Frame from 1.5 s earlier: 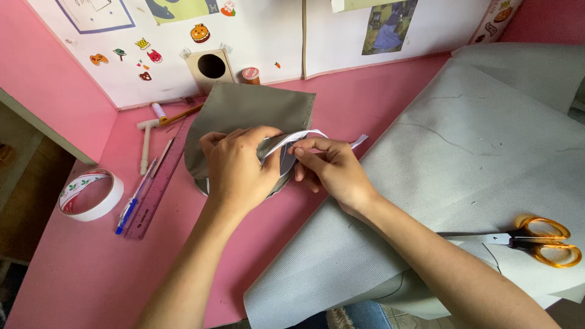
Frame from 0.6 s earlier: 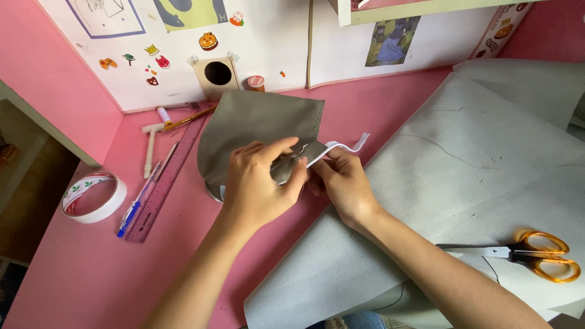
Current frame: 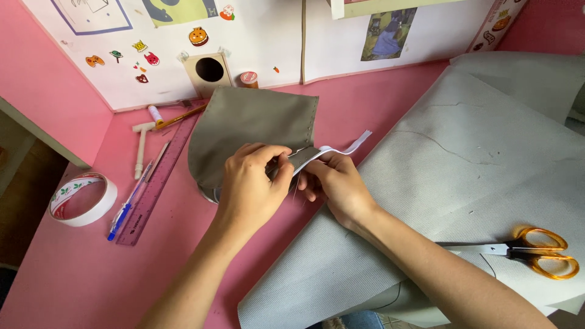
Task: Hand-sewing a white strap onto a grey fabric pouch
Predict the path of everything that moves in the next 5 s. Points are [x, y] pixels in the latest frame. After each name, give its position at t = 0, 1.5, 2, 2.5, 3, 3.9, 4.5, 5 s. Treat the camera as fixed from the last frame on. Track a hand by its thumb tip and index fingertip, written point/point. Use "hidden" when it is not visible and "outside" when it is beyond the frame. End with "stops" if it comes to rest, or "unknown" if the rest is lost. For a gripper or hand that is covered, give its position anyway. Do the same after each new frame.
white strap: [324, 151] [319, 152] [317, 150] [318, 152] [325, 146] [314, 133] [324, 147] [315, 153]
left hand: [283, 157]/[289, 154] [283, 158]/[292, 156] [289, 165]/[289, 155] [284, 164]/[290, 156] [291, 171]/[295, 154] [280, 144]/[282, 149] [293, 163]/[299, 164] [274, 155]/[275, 128]
right hand: [301, 164]/[292, 165] [300, 164]/[309, 168] [297, 158]/[300, 164] [295, 162]/[299, 167] [302, 149]/[308, 160] [295, 162]/[282, 161] [292, 163]/[284, 161] [291, 169]/[282, 169]

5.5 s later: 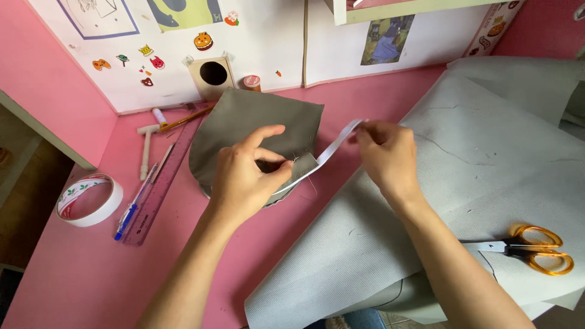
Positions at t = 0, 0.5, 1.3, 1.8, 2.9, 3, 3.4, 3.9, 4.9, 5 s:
white strap: [322, 161] [302, 134] [321, 181] [325, 176] [305, 177] [305, 177] [303, 178] [302, 181] [304, 185] [307, 189]
sewing needle with thread: [295, 160] [297, 171] [355, 126] hidden [301, 163] [299, 163] [298, 164] hidden hidden hidden
left hand: [286, 167]/[284, 135] [291, 180]/[289, 136] [291, 189]/[291, 176] [296, 177]/[294, 172] [293, 166]/[292, 167] [291, 164]/[293, 167] [287, 166]/[294, 167] [288, 170]/[291, 163] [287, 174]/[296, 172] [292, 177]/[299, 177]
right hand: [358, 132]/[354, 131] [302, 169]/[302, 168] [360, 113]/[353, 119] [343, 143]/[338, 125] [310, 168]/[300, 168] [308, 170]/[301, 169] [308, 174]/[300, 172] [311, 177]/[301, 172] [307, 172]/[300, 170] [307, 172]/[300, 170]

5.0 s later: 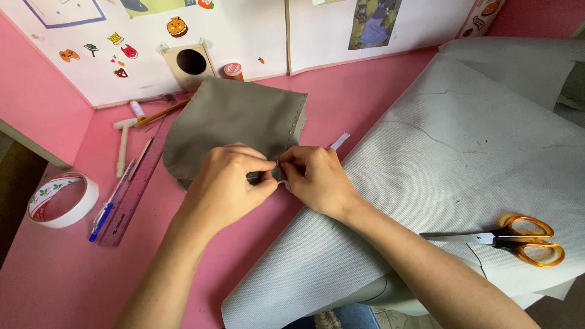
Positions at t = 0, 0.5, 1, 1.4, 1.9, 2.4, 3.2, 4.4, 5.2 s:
grey fabric pouch: [234, 128] [229, 128] [227, 129] [228, 130] [226, 131] [226, 130] [232, 132] [222, 126] [222, 126]
white strap: [285, 183] [280, 184] [267, 185] [273, 184] [279, 191] [277, 193] [279, 184] stops
sewing needle with thread: hidden [277, 160] [273, 155] [264, 151] [267, 158] [265, 159] [261, 160] [254, 140] [270, 133]
left hand: [268, 170]/[276, 171] [261, 169]/[267, 167] [264, 157]/[270, 156] [253, 147]/[258, 149] [260, 144]/[262, 156] [244, 136]/[246, 144] [250, 157]/[236, 171] [249, 113]/[273, 131] [284, 136]/[296, 138]
right hand: [286, 164]/[279, 163] [286, 166]/[282, 172] [280, 155]/[273, 154] [283, 153]/[276, 155] [282, 158]/[278, 158] [281, 158]/[276, 157] [281, 161]/[274, 161] [285, 147]/[274, 136] [260, 168]/[253, 154]

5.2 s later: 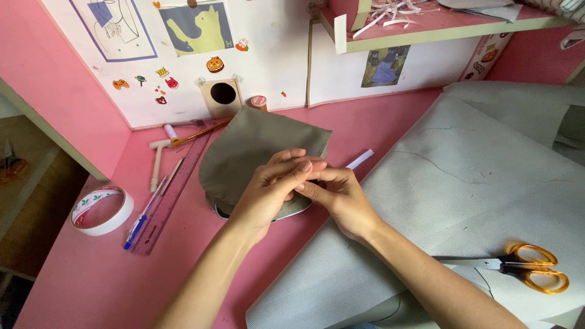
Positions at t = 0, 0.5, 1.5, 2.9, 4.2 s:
grey fabric pouch: [261, 151] [261, 151] [261, 151] [245, 148] [248, 154]
white strap: [352, 165] [352, 165] [352, 165] [301, 188] [297, 196]
sewing needle with thread: [299, 159] [306, 155] hidden [276, 141] [278, 178]
left hand: [312, 162]/[320, 164] [303, 172]/[305, 166] [304, 171]/[303, 176] [264, 184]/[277, 177] [260, 179]/[264, 192]
right hand: [288, 189]/[282, 176] [301, 180]/[297, 179] [311, 169]/[301, 177] [286, 135]/[278, 130] [274, 166]/[274, 165]

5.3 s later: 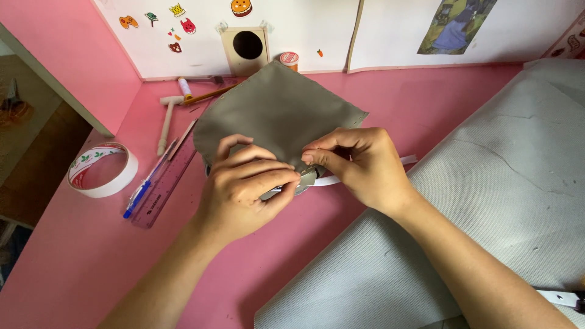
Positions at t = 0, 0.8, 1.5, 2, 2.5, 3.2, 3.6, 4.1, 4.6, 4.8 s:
white strap: [327, 181] [330, 187] [328, 188] [322, 190] [321, 191] [330, 199] [327, 194] [323, 194] stops
left hand: [291, 170]/[294, 185] [296, 176]/[298, 178] [301, 180]/[297, 181] [289, 177]/[292, 183] [293, 181]/[295, 182] [294, 178]/[294, 185] [301, 194]/[292, 181] [298, 192]/[292, 185] stops
right hand: [304, 154]/[304, 152] [302, 153]/[298, 154] [294, 147]/[311, 156] [288, 144]/[294, 155] [293, 150]/[293, 166] [298, 155]/[299, 176] [297, 151]/[294, 170] [293, 154]/[293, 170] [294, 154]/[306, 175] [294, 154]/[296, 173]

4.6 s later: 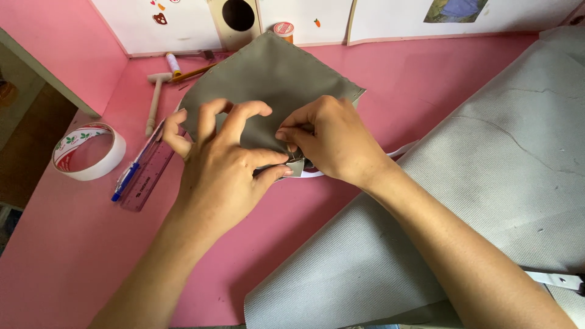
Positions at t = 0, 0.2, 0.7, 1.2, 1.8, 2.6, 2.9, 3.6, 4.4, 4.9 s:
white strap: [314, 175] [312, 175] [311, 176] [312, 180] [319, 192] [322, 189] [320, 183] [315, 191] stops
left hand: [288, 169]/[283, 162] [288, 169]/[283, 161] [284, 165]/[282, 163] [285, 163]/[281, 165] [286, 156]/[282, 167] [278, 171]/[294, 167] [276, 161]/[299, 153] [266, 148]/[287, 169] [277, 155]/[273, 175] [277, 156]/[270, 173]
right hand: [285, 132]/[299, 154] [285, 133]/[288, 152] [281, 128]/[277, 140] [279, 132]/[279, 145] [284, 143]/[284, 154] [285, 145]/[293, 151] [288, 140]/[290, 143] [286, 137]/[290, 141] [286, 137]/[296, 148] [283, 135]/[294, 146]

